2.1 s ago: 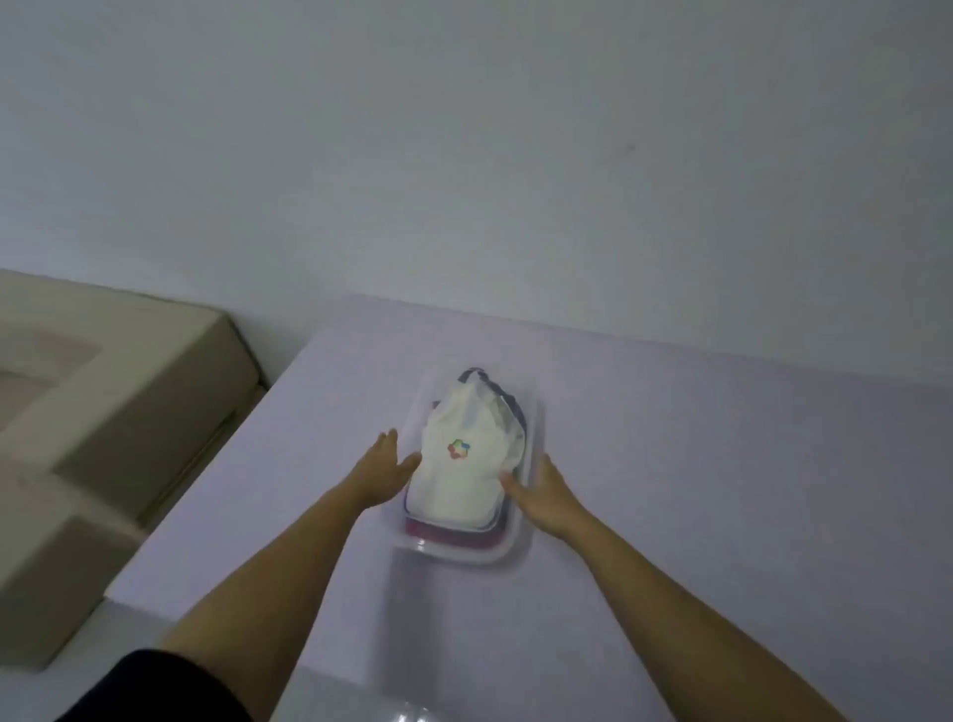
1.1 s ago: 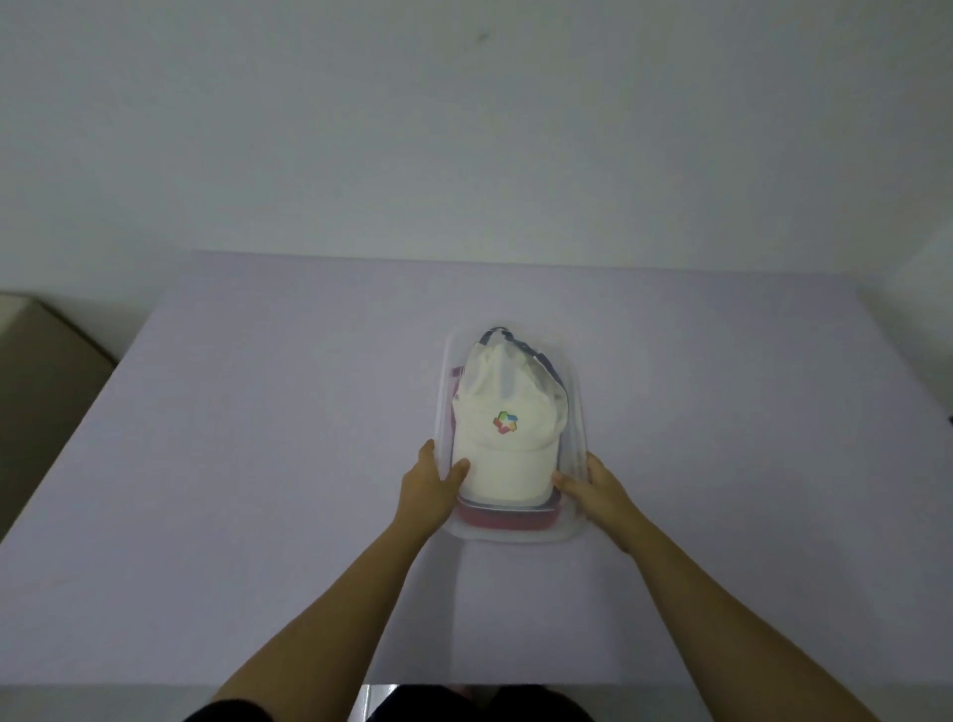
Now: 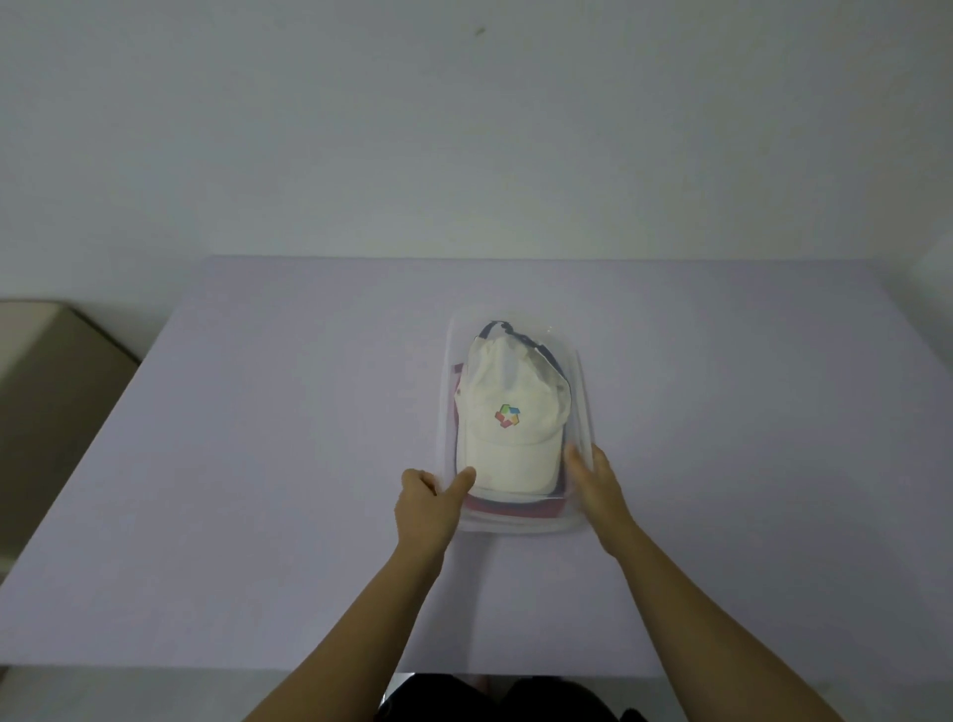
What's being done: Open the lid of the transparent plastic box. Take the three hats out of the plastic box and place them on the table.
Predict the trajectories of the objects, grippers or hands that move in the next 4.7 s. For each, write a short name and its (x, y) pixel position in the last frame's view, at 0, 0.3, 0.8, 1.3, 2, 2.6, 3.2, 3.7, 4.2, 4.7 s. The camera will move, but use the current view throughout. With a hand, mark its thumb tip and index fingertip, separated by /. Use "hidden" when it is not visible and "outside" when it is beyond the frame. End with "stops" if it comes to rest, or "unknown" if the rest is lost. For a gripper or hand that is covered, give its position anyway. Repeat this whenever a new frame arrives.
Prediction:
transparent plastic lid: (512, 411) (468, 378) (367, 424) (384, 436) stops
white cap with colorful logo: (511, 414) (511, 414) (511, 414) (511, 414) (509, 410) (556, 312) (631, 329) stops
black cap with maroon brim: hidden hidden hidden hidden hidden (520, 430) (520, 430) (520, 430) (515, 411) (680, 407)
left hand: (467, 468)/(441, 480) (409, 439)/(382, 419) (298, 474)/(291, 459) (327, 489)/(313, 494) (482, 480)/(479, 424) (546, 368)/(560, 327) (623, 387)/(629, 344) (563, 330)/(542, 298) (488, 341)/(484, 361) (657, 314)/(650, 338)
right hand: (577, 434)/(577, 438) (590, 439)/(583, 441) (576, 491)/(588, 441) (576, 493)/(589, 439) (527, 499)/(512, 423) (621, 355)/(611, 311) (684, 388)/(655, 339) (610, 359)/(597, 352) (545, 357)/(540, 371) (732, 340)/(718, 352)

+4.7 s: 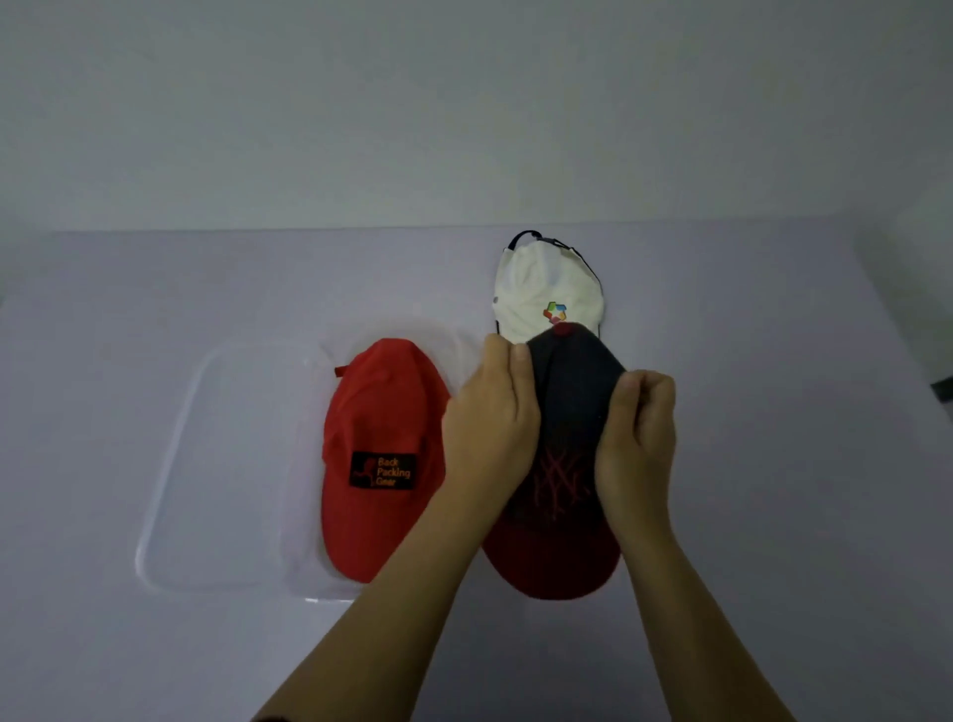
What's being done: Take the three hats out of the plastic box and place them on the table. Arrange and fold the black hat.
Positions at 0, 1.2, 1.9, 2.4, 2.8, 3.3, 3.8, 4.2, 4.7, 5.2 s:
black cap with maroon brim: (558, 459) (570, 486) (570, 486) (570, 486) (570, 486) (570, 486) (564, 477) (568, 462) (566, 478) (577, 451)
red cap with black patch: (383, 459) (384, 464) (624, 333) (750, 407) (750, 400) (726, 402) stops
left hand: (521, 344)/(516, 374) (369, 393)/(354, 414) (616, 244)/(586, 255) (743, 360)/(708, 332) (739, 350)/(699, 313) (572, 559)/(545, 499) (564, 602)/(552, 530) (549, 554)/(546, 493) (557, 557)/(547, 493) (552, 535)/(522, 470)
right hand: (624, 373)/(607, 388) (425, 446)/(468, 406) (631, 362)/(671, 321) (760, 416)/(779, 408) (769, 399)/(795, 378) (636, 566)/(638, 486) (601, 575)/(640, 511) (634, 550)/(638, 488) (613, 550)/(615, 498) (645, 539)/(639, 467)

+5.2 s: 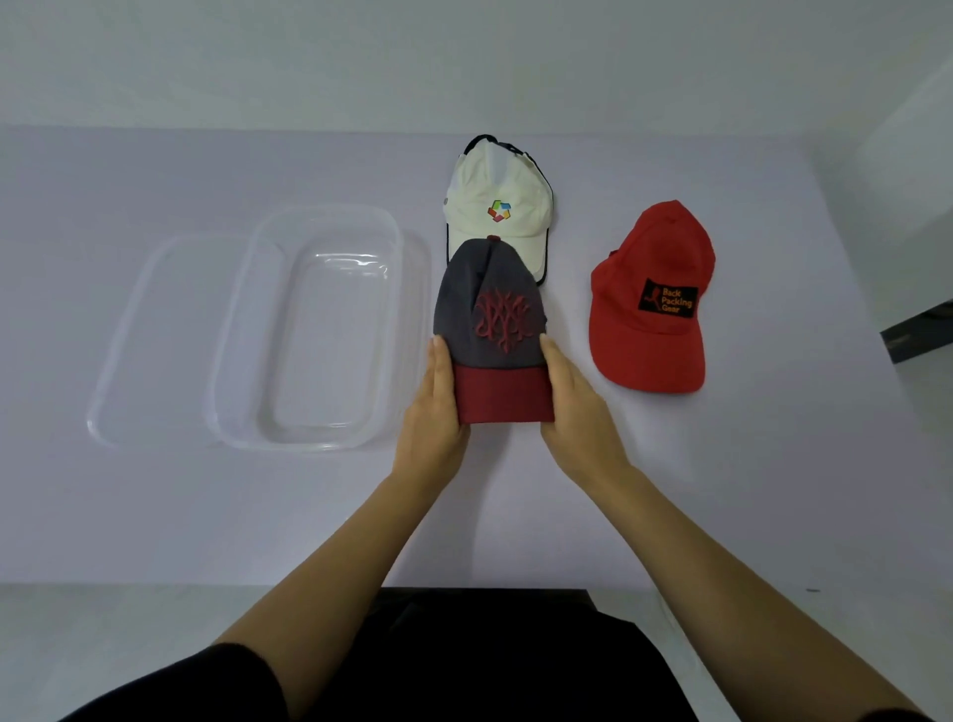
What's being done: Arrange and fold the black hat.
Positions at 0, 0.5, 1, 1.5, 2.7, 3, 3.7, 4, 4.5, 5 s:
black cap with maroon brim: (496, 327) (502, 330) (487, 345) (498, 338) (487, 346) (515, 380) (507, 414) (508, 415) (505, 402) (504, 400)
left hand: (461, 395)/(433, 331) (465, 401)/(447, 342) (486, 411)/(471, 337) (473, 402)/(448, 325) (486, 274)/(503, 276) (524, 285)/(540, 284) (451, 320)/(454, 334) (470, 353)/(481, 366) (445, 341)/(451, 361) (467, 329)/(466, 355)
right hand: (549, 403)/(546, 335) (535, 388)/(563, 322) (505, 390)/(513, 358) (539, 386)/(538, 335) (595, 360)/(600, 303) (547, 314)/(522, 312) (563, 330)/(558, 357) (549, 357)/(539, 373) (545, 334)/(551, 347) (543, 332)/(547, 355)

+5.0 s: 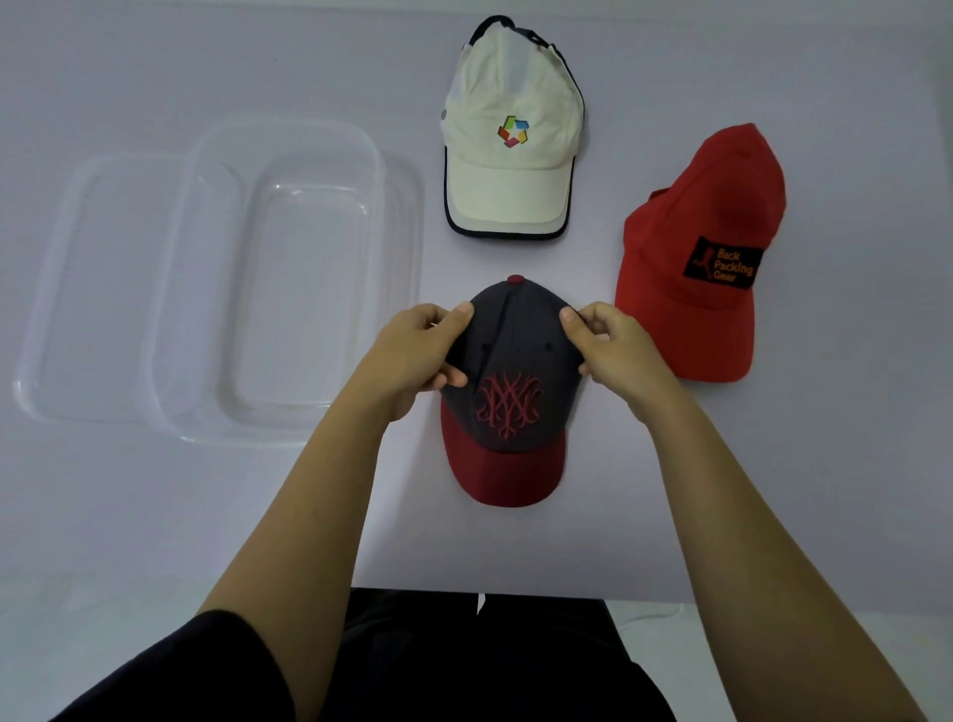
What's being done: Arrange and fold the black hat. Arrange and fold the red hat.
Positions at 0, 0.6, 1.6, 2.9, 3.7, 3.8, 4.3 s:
left hand: (467, 304)/(464, 335) (492, 315)/(500, 319) (432, 325)/(443, 351) (433, 321)/(450, 343) (441, 285)/(437, 316) (481, 265)/(478, 277) (683, 366)/(655, 291)
right hand: (563, 309)/(566, 337) (541, 316)/(530, 304) (562, 346)/(560, 365) (573, 337)/(571, 363) (592, 311)/(583, 302) (628, 303)/(620, 289) (695, 384)/(740, 321)

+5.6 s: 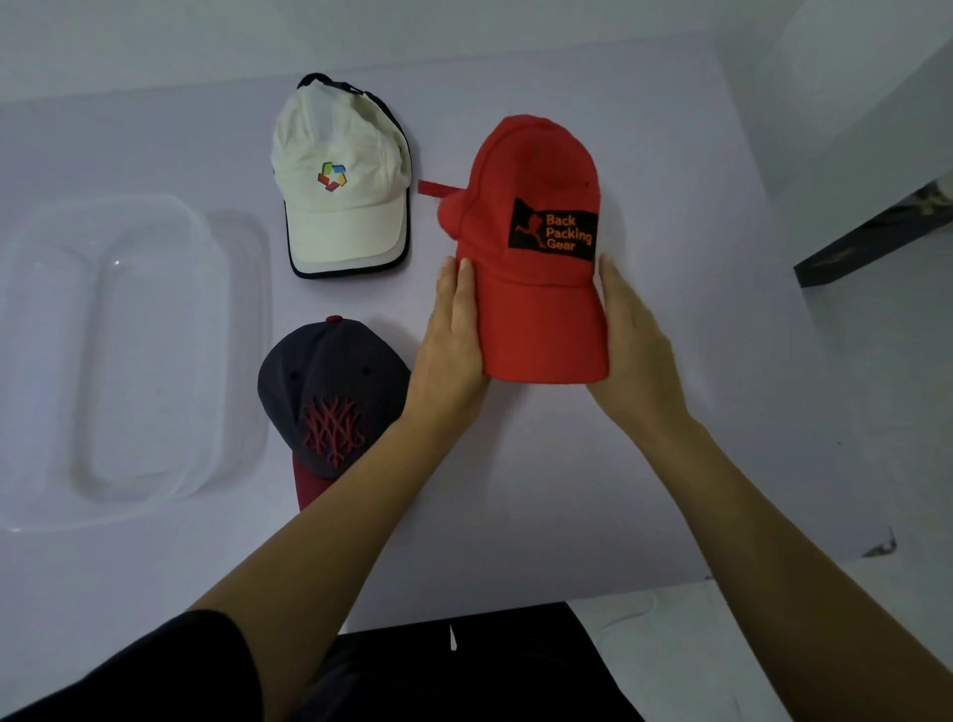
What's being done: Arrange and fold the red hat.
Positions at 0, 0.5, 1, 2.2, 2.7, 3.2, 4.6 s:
red cap with black patch: (533, 246) (542, 257) (524, 261) (523, 284) (510, 329) (544, 330) (521, 401)
left hand: (489, 332)/(456, 261) (524, 335)/(495, 286) (499, 357)/(478, 276) (488, 217)/(505, 175) (522, 235)/(512, 244) (504, 239)/(499, 265) (528, 297)/(529, 308)
right hand: (577, 330)/(604, 258) (556, 336)/(563, 298) (562, 345)/(583, 273) (572, 365)/(581, 304) (615, 291)/(618, 241) (653, 261)/(600, 279) (545, 305)/(532, 310)

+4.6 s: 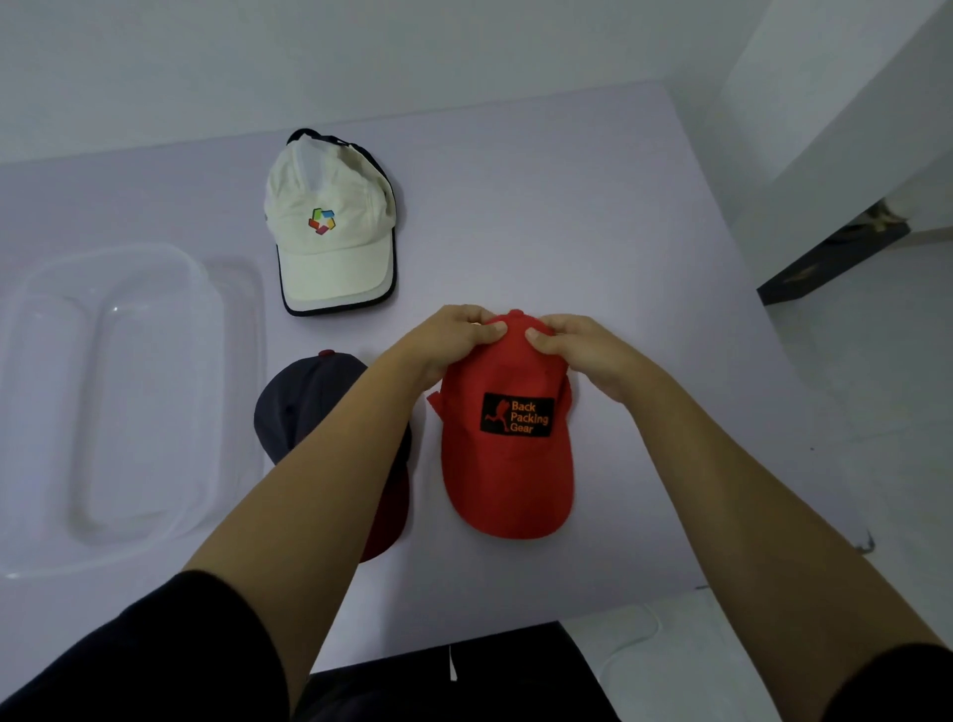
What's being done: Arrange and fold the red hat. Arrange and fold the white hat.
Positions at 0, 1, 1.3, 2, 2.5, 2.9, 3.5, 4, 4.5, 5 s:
red cap with black patch: (508, 423) (531, 407) (534, 407) (523, 405) (530, 405) (527, 414) (524, 413) (520, 411) (515, 419) (515, 419)
left hand: (509, 325)/(510, 335) (472, 314)/(515, 359) (478, 342)/(501, 372) (449, 363)/(455, 350) (458, 341)/(471, 353) (467, 343)/(476, 361) (462, 339)/(471, 356) (463, 324)/(470, 325) (440, 320)/(433, 313) (281, 276)/(285, 251)
right hand: (525, 331)/(513, 336) (562, 311)/(555, 321) (549, 310)/(544, 323) (609, 353)/(591, 349) (591, 354)/(581, 363) (585, 354)/(572, 369) (593, 333)/(569, 358) (565, 313)/(562, 322) (572, 314)/(572, 298) (361, 297)/(371, 254)

